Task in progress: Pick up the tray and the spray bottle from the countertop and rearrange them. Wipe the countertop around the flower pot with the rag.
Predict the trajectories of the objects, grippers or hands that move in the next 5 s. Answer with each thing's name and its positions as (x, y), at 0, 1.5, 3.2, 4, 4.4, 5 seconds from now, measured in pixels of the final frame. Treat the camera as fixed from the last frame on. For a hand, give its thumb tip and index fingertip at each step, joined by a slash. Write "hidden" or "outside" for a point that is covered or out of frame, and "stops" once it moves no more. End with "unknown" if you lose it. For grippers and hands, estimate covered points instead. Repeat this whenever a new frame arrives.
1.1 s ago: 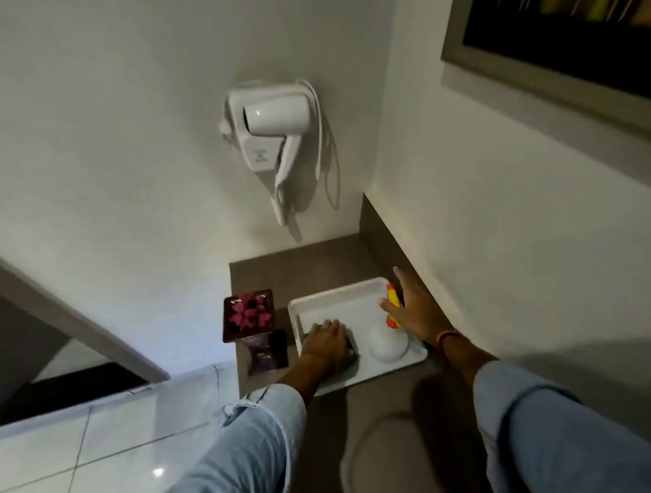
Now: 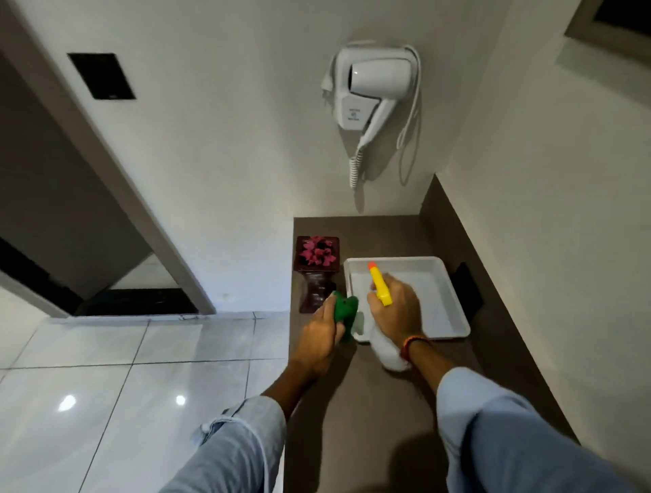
green rag: (345, 311) (313, 324) (323, 310) (297, 313) (318, 324) (297, 296)
white spray bottle with yellow and orange nozzle: (387, 325) (440, 303) hidden hidden (439, 313) (439, 313)
left hand: (341, 322)/(333, 293) (308, 320)/(305, 316) (336, 298)/(311, 297) (321, 308)/(284, 303) (338, 325)/(318, 304) (311, 298)/(293, 279)
right hand: (372, 292)/(372, 291) (430, 282)/(446, 268) (327, 273)/(329, 233) stops

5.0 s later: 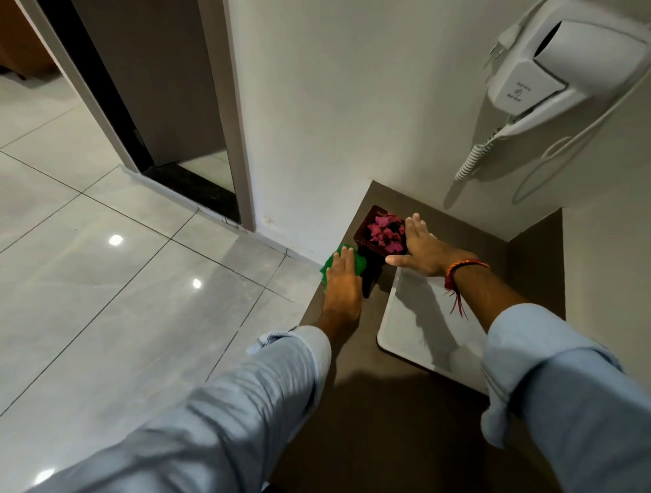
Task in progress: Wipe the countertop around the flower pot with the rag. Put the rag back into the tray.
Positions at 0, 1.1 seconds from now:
green rag: (343, 266) (426, 332)
left hand: (356, 276)/(348, 247) (427, 362)/(441, 320)
right hand: (386, 262)/(410, 220) (436, 319)/(424, 315)

